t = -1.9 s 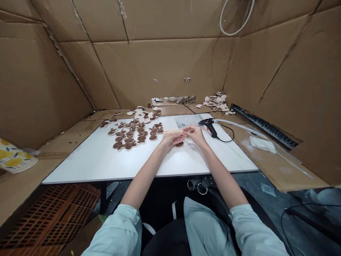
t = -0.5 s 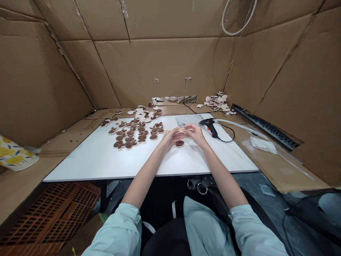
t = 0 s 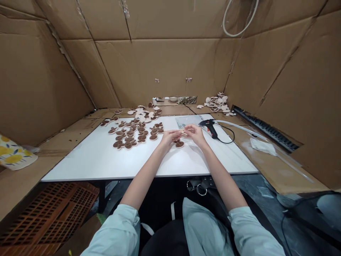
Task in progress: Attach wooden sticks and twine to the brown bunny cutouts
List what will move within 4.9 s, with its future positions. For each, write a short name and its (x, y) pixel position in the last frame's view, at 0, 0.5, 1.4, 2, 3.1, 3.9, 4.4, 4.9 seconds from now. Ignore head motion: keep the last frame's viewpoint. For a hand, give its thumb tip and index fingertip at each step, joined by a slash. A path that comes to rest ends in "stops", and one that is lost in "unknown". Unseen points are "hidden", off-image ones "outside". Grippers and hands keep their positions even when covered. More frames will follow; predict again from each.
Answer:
right hand: (183, 130)/(184, 129) (181, 134)/(180, 134) (183, 135)/(186, 137) (184, 131)/(184, 133) stops

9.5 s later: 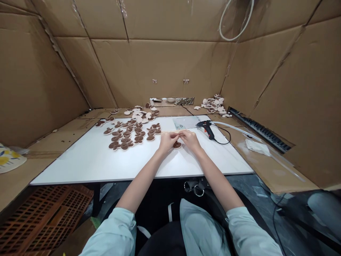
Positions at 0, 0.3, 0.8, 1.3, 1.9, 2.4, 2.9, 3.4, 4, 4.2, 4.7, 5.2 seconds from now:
right hand: (181, 136)/(177, 136) (180, 137)/(177, 137) (179, 135)/(177, 136) (178, 134)/(178, 134) (180, 136)/(179, 137) (181, 136)/(177, 134) (179, 137)/(178, 136) (182, 137)/(185, 137) (183, 132)/(183, 134) (184, 130)/(182, 131) (182, 134)/(182, 135) (181, 137)/(180, 138)

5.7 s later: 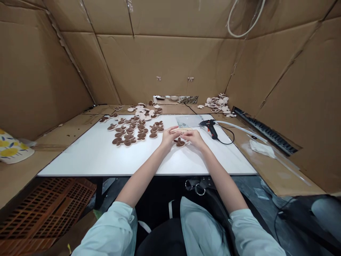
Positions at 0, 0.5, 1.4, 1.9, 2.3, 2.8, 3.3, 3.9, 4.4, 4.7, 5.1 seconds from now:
left hand: (182, 132)/(179, 127) (178, 131)/(175, 128) (179, 125)/(180, 129) (185, 132)/(183, 135) (183, 130)/(182, 134) (184, 133)/(182, 137) (181, 135)/(179, 138) (183, 135)/(181, 137) (179, 130)/(181, 131) stops
right hand: (181, 136)/(181, 138) (178, 138)/(179, 140) (183, 132)/(183, 132) (184, 131)/(183, 132) (183, 131)/(183, 132) (182, 132)/(183, 134) (181, 133)/(182, 134) (184, 134)/(183, 137) (185, 132)/(183, 133) (185, 131)/(183, 132) (181, 134)/(179, 128)

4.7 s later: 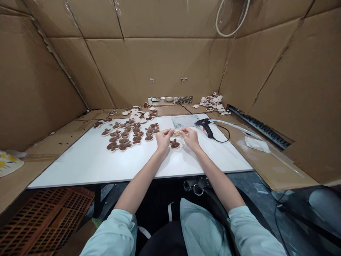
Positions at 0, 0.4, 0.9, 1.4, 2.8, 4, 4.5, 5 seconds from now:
left hand: (174, 130)/(175, 131) (176, 132)/(177, 132) (177, 133)/(177, 134) (176, 131)/(176, 133) (181, 139)/(179, 139) (178, 134)/(174, 126) (176, 136)/(178, 132) (180, 141)/(180, 131)
right hand: (181, 131)/(179, 132) (176, 135)/(174, 129) (177, 134)/(176, 134) (177, 133)/(177, 132) (181, 138)/(184, 133) (179, 137)/(180, 134) stops

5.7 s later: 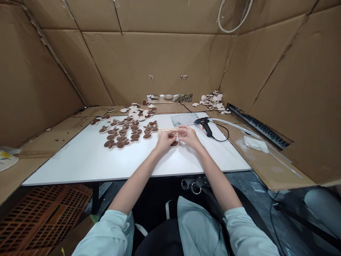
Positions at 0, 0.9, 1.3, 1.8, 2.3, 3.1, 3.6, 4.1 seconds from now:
left hand: (175, 138)/(178, 132) (175, 136)/(178, 137) (173, 134)/(174, 134) (179, 136)/(179, 136) (177, 135)/(177, 136) (174, 129)/(178, 133) (177, 132)/(176, 135) (178, 128)/(176, 133)
right hand: (178, 138)/(175, 133) (181, 135)/(177, 135) (181, 135)/(176, 127) (177, 132)/(176, 133) (180, 125)/(177, 130) (177, 132)/(177, 130) stops

